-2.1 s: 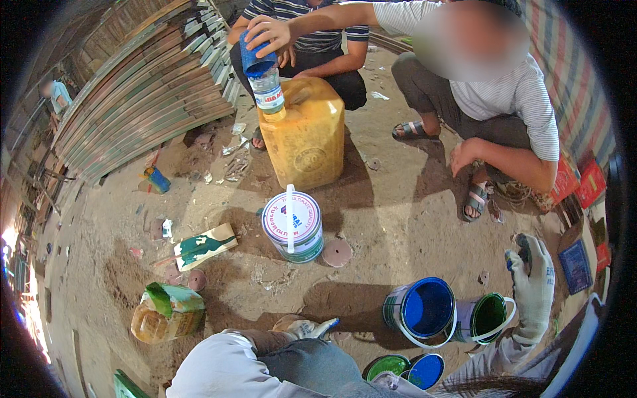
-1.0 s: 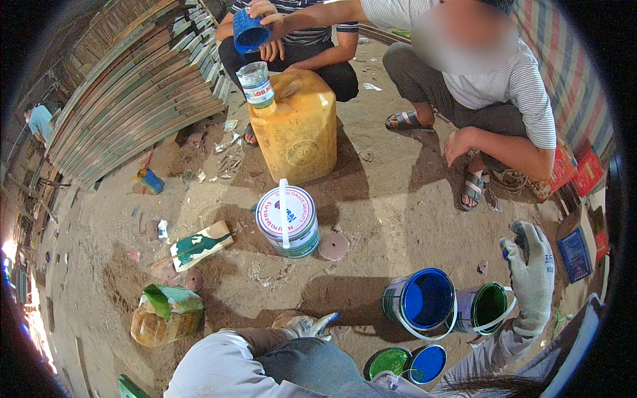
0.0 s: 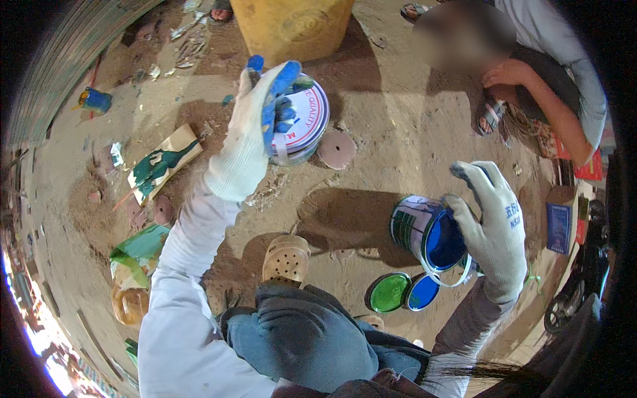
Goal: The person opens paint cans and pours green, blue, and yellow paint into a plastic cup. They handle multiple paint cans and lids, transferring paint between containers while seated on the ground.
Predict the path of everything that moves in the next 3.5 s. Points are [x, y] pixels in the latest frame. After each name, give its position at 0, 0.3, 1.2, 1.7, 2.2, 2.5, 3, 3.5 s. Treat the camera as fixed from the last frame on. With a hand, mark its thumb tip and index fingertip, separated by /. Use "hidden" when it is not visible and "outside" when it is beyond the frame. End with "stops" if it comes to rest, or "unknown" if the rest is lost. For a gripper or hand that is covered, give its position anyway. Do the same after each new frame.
yellow paint can with white handle: [296, 129] [312, 152] [345, 220] [350, 219] [353, 218] [350, 205] [328, 205] [273, 162]
white printed paint lid with yellow underside: [295, 112] [312, 144] [348, 222] [352, 224] [356, 223] [358, 235] [396, 301] [453, 327]
left hand: [263, 76]/[279, 61] [311, 134]/[316, 95] [339, 152]/[335, 137] [343, 163]/[327, 150] [341, 160]/[324, 148] [338, 159]/[317, 142] [333, 153]/[319, 140] [305, 135]/[296, 127]
right hand: [452, 201]/[462, 171] [452, 202]/[462, 174] [393, 217]/[404, 206] [375, 194]/[389, 179] [380, 189]/[389, 182] [393, 223]/[407, 211] [415, 346]/[418, 334] [434, 362]/[445, 357]

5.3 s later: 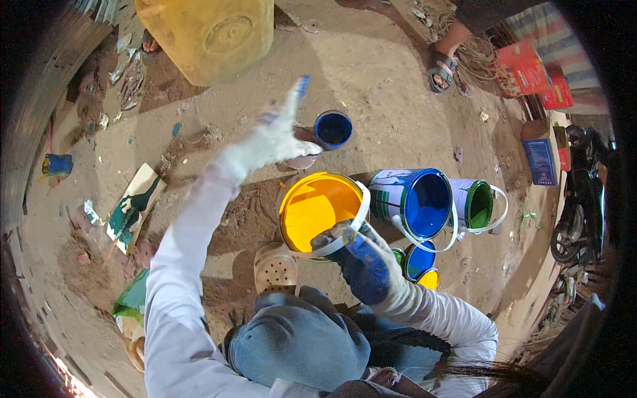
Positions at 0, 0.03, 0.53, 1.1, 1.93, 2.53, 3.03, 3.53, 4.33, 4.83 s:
yellow paint can with white handle: [320, 213] [321, 213] [321, 207] [318, 205] [316, 209] [341, 194] [342, 169] [342, 155] [306, 137] [334, 134]
blue plastic cup: [332, 129] [332, 129] [334, 128] [300, 110] [275, 122] stops
left hand: [315, 143]/[300, 77] [315, 141]/[310, 78] [324, 110]/[329, 73] [280, 92]/[280, 52] [256, 172]/[241, 158] [312, 215]/[302, 198] [310, 201]/[325, 191] [313, 191]/[338, 178] unknown
right hand: [347, 229]/[330, 216] [348, 229]/[331, 215] [351, 236]/[336, 224] [355, 239]/[337, 219] [343, 278]/[348, 262] [353, 240]/[369, 231] [355, 193]/[358, 178] [353, 179]/[369, 158] [348, 155]/[368, 133] [350, 142]/[369, 120]

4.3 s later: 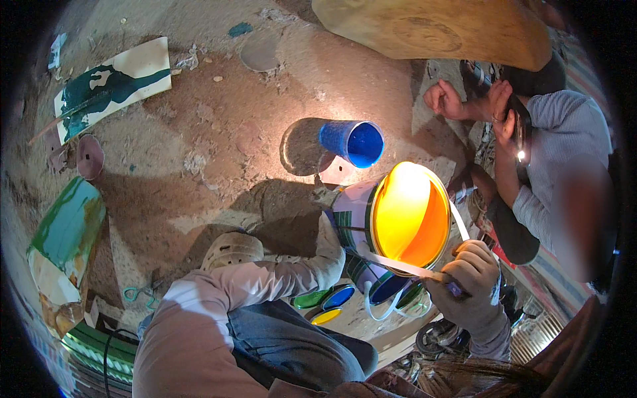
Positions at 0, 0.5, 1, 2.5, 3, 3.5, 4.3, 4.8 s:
yellow paint can with white handle: [394, 218] [398, 215] [403, 212] [407, 216] [409, 215] [405, 213] [402, 216] [402, 218]
right hand: [422, 277]/[450, 285] [431, 272]/[460, 283] [435, 274]/[463, 282] [437, 280]/[465, 288] [441, 281]/[468, 291] [441, 288]/[466, 294] stops

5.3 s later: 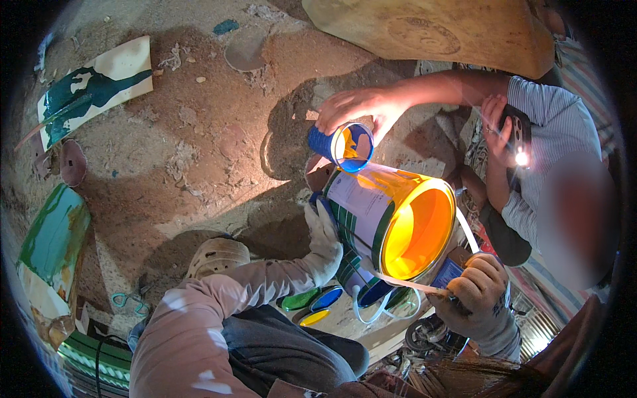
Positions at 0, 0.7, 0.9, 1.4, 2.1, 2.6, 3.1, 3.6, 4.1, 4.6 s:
yellow paint can with white handle: [391, 222] [383, 215] [379, 220] [377, 212] [366, 214] [367, 214] [374, 222] [387, 231] [390, 236] [383, 228]
left hand: [329, 221]/[316, 201] [323, 214]/[314, 185] [315, 210]/[309, 174] [341, 211]/[335, 156] [306, 173]/[335, 155] [323, 183]/[352, 171] [352, 191]/[381, 186] [366, 168]/[393, 192] [338, 182]/[355, 204] [335, 181]/[367, 200]
right hand: [430, 292]/[456, 296] [416, 295]/[442, 298] [412, 292]/[437, 293] [395, 284]/[415, 285] [379, 294]/[385, 283] [376, 292]/[379, 281] [377, 288]/[378, 276] [375, 276]/[377, 264] [367, 270]/[370, 259] [366, 274]/[370, 260]

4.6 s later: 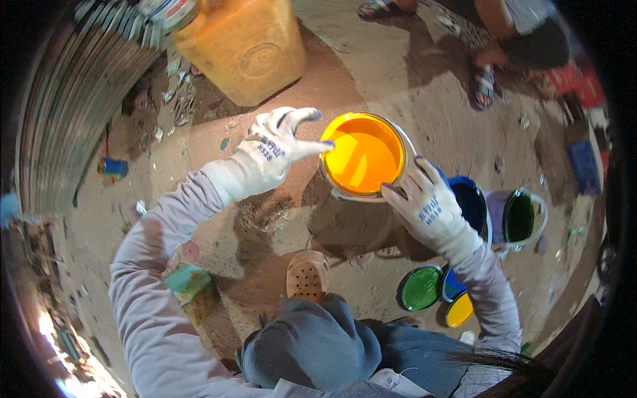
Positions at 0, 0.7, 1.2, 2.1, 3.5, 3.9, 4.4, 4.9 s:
yellow paint can with white handle: [363, 155] [377, 159] [374, 159] [366, 162] [367, 160] [365, 153] stops
left hand: [289, 157]/[325, 150] [328, 171]/[334, 139] [328, 171]/[336, 140] [313, 146]/[335, 120] [339, 145]/[358, 130] [314, 153]/[347, 148] [322, 108]/[353, 112] [298, 105]/[330, 110]
right hand: [400, 205]/[388, 190] [415, 219]/[405, 196] [407, 219]/[393, 197] [405, 222]/[392, 205] [404, 214]/[383, 196] [392, 201]/[373, 188] [381, 198]/[365, 189] [385, 203]/[365, 192]

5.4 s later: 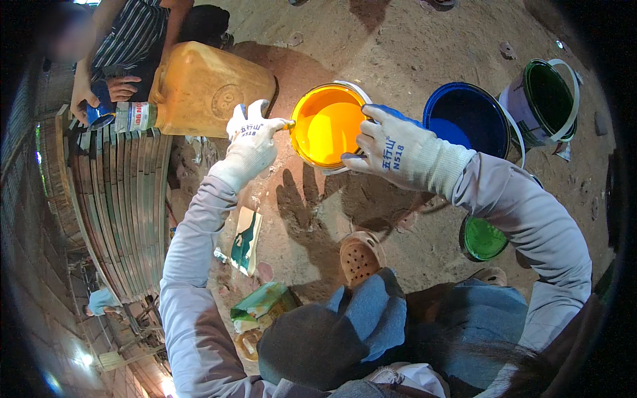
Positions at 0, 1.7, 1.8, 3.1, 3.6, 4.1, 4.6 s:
left hand: [263, 139]/[285, 123] [268, 140]/[277, 129] [268, 141]/[277, 130] [272, 104]/[304, 90] [268, 134]/[282, 119] [279, 161]/[289, 146] [276, 163]/[284, 157]

